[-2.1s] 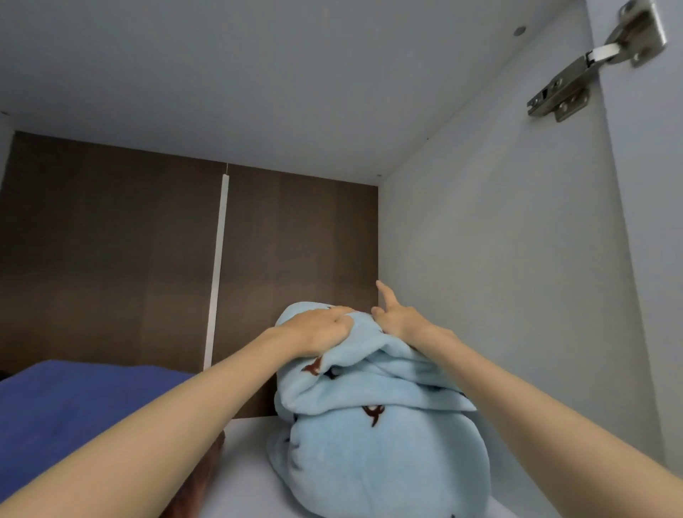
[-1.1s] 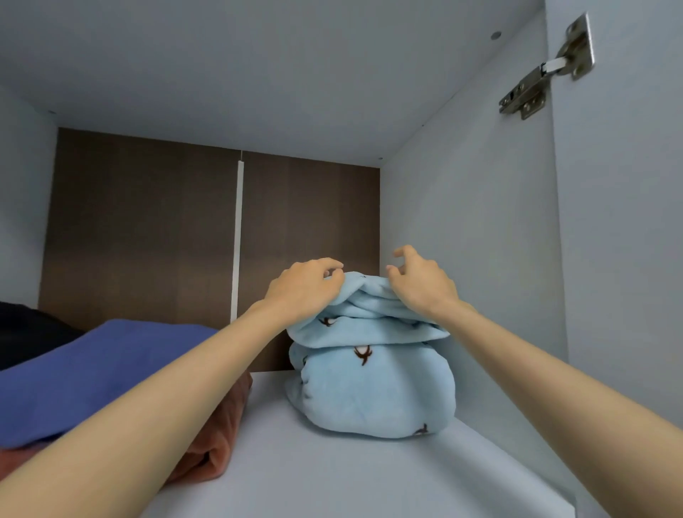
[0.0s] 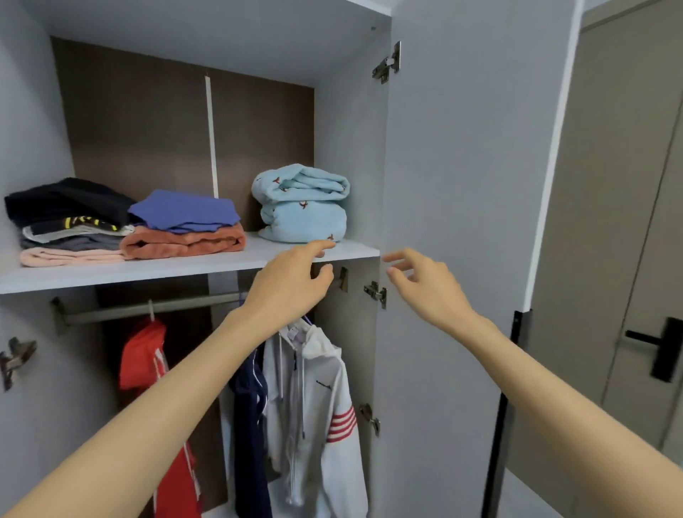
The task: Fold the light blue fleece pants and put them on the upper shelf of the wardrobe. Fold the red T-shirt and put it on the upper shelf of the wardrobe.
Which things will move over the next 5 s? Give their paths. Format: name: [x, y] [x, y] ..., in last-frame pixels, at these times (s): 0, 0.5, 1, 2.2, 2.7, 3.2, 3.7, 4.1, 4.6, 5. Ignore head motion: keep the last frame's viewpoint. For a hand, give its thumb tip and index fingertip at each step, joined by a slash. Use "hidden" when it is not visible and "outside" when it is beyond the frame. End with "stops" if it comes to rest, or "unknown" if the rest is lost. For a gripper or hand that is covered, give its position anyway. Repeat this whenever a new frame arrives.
left hand: [329, 261]/[335, 235] [559, 445]/[555, 401] outside unknown
right hand: [391, 266]/[382, 259] [681, 485]/[649, 457] outside unknown

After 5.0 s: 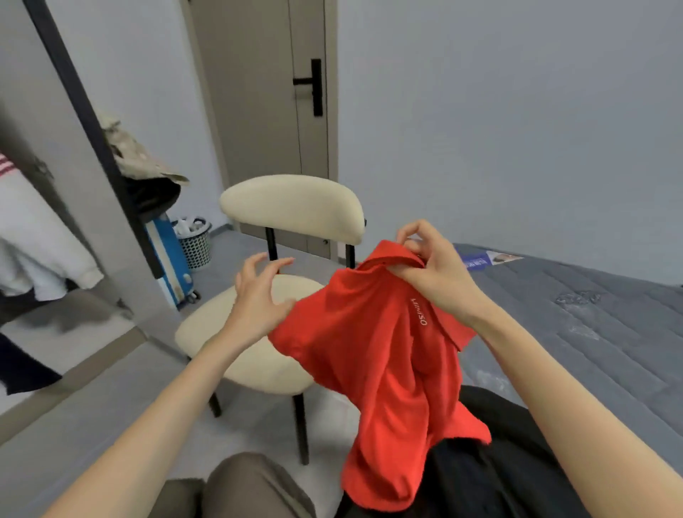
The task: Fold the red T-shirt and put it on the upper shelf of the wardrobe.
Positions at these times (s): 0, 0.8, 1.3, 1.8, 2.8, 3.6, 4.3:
red T-shirt: [390, 352] [184, 377] [110, 390] [132, 376] [180, 243] [257, 299] [273, 331]
left hand: [294, 299]/[293, 261] [135, 258]/[153, 241] outside outside [67, 124]/[69, 138] [236, 292]/[240, 289] [238, 374]/[246, 369]
right hand: [389, 265]/[397, 248] [232, 337]/[264, 329] [123, 401]/[114, 403] [183, 221]/[166, 225] [196, 117]/[201, 134] [322, 271]/[317, 276] [303, 346]/[288, 335]

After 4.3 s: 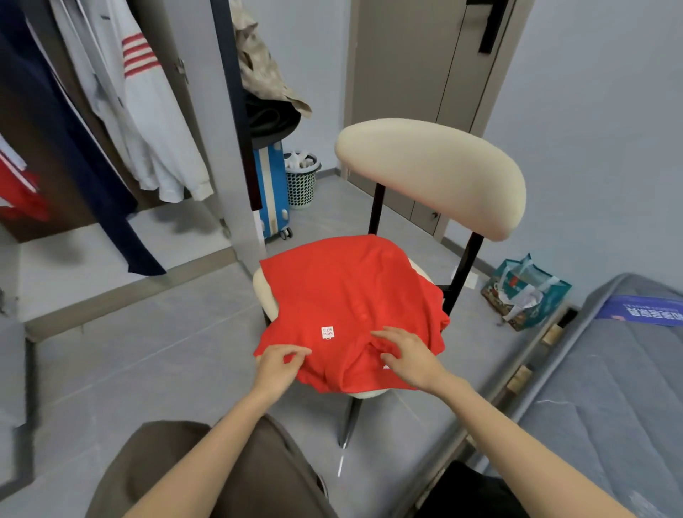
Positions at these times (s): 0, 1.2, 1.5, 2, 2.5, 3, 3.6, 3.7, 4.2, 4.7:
red T-shirt: [352, 310] [337, 312] [336, 310] [348, 309] [352, 311] [338, 310] [346, 309] [347, 309] [340, 308] [335, 309]
left hand: [301, 354]/[311, 352] [246, 340]/[241, 335] [232, 328]/[239, 327] [322, 325]/[322, 308] [285, 356]/[284, 315] [323, 342]/[329, 317] [356, 348]/[358, 320] [358, 350]/[359, 319] [347, 346]/[348, 324] [315, 339]/[315, 312]
right hand: [384, 354]/[370, 331] [327, 352]/[320, 337] [338, 342]/[330, 339] [414, 332]/[412, 320] [407, 349]/[419, 329] [422, 341]/[436, 347] [459, 309]/[462, 307] [468, 313]/[472, 311] [388, 318]/[388, 306] [379, 321]/[382, 297]

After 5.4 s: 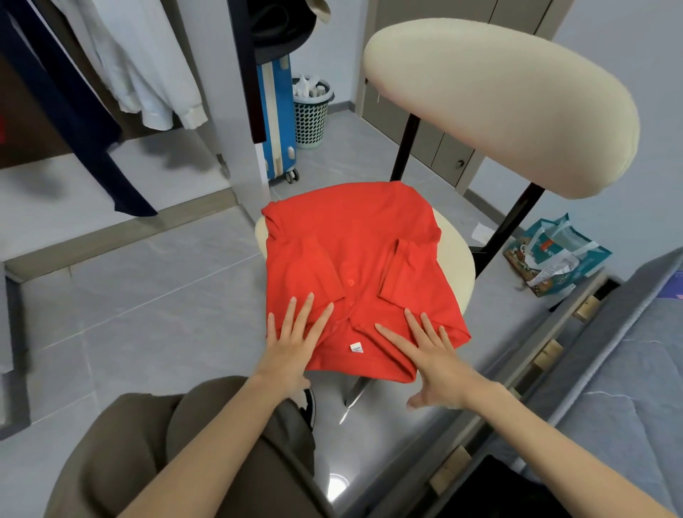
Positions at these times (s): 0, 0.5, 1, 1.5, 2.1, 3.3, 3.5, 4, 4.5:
red T-shirt: [357, 276] [357, 266] [354, 257] [353, 290] [359, 250] [347, 250] [346, 247] [382, 275] [405, 302]
left hand: [313, 376]/[326, 302] [327, 358]/[328, 299] [305, 322]/[325, 303] [313, 354]/[334, 337] [300, 213]/[292, 208] [345, 320]/[333, 272] [320, 311]/[334, 272] [329, 317]/[343, 298] [317, 259]/[300, 253]
right hand: [404, 406]/[380, 325] [401, 324]/[390, 297] [417, 321]/[415, 323] [446, 360]/[451, 365] [402, 208]/[400, 197] [402, 295]/[384, 280] [408, 283]/[403, 283] [479, 326]/[473, 315] [477, 277]/[479, 280]

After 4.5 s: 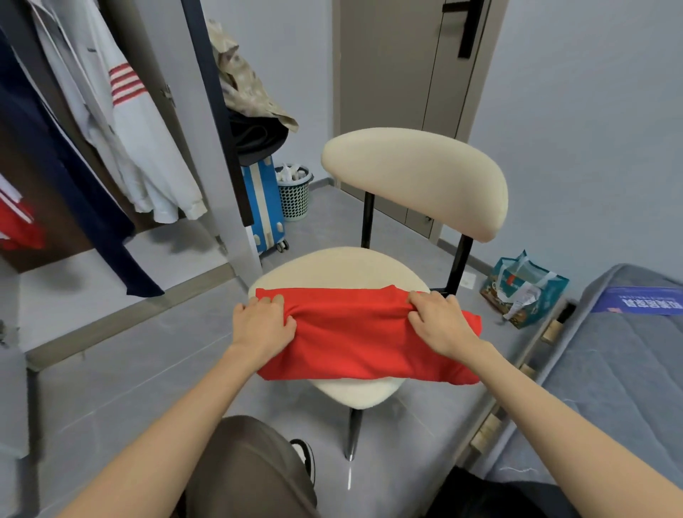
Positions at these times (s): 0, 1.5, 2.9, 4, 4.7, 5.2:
red T-shirt: [361, 334] [345, 325] [343, 323] [341, 325] [345, 326] [349, 335]
left hand: [291, 308]/[279, 306] [366, 321]/[346, 296] [311, 317]/[309, 296] [322, 361]/[303, 327] [328, 308]/[304, 302] [330, 314]/[330, 312]
right hand: [413, 308]/[414, 310] [435, 303]/[427, 309] [371, 326]/[360, 305] [376, 321]/[362, 312] [364, 331]/[394, 327] [382, 330]/[382, 329]

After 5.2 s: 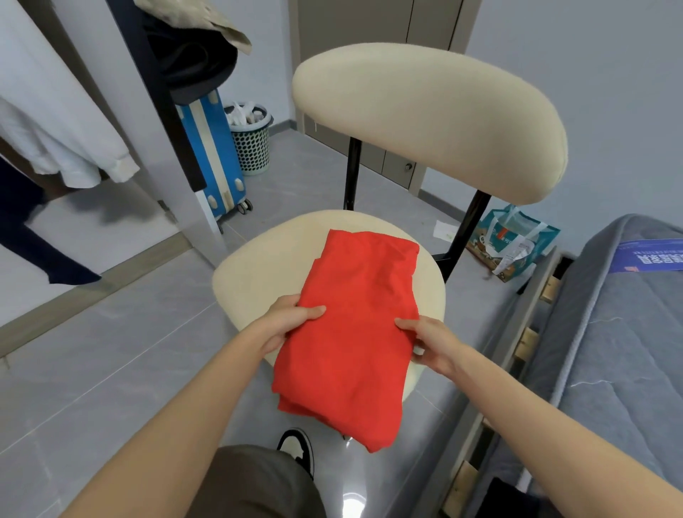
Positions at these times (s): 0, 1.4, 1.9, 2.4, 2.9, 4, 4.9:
red T-shirt: [352, 331] [343, 318] [345, 309] [347, 325] [327, 336] outside hidden
left hand: [326, 309]/[323, 302] [304, 278]/[293, 263] [317, 268]/[296, 279] [323, 304]/[290, 286] [293, 313]/[252, 284] outside unknown
right hand: [393, 322]/[392, 320] [375, 274]/[387, 268] [368, 291]/[409, 289] [372, 303]/[398, 287] [360, 305]/[382, 265] outside unknown

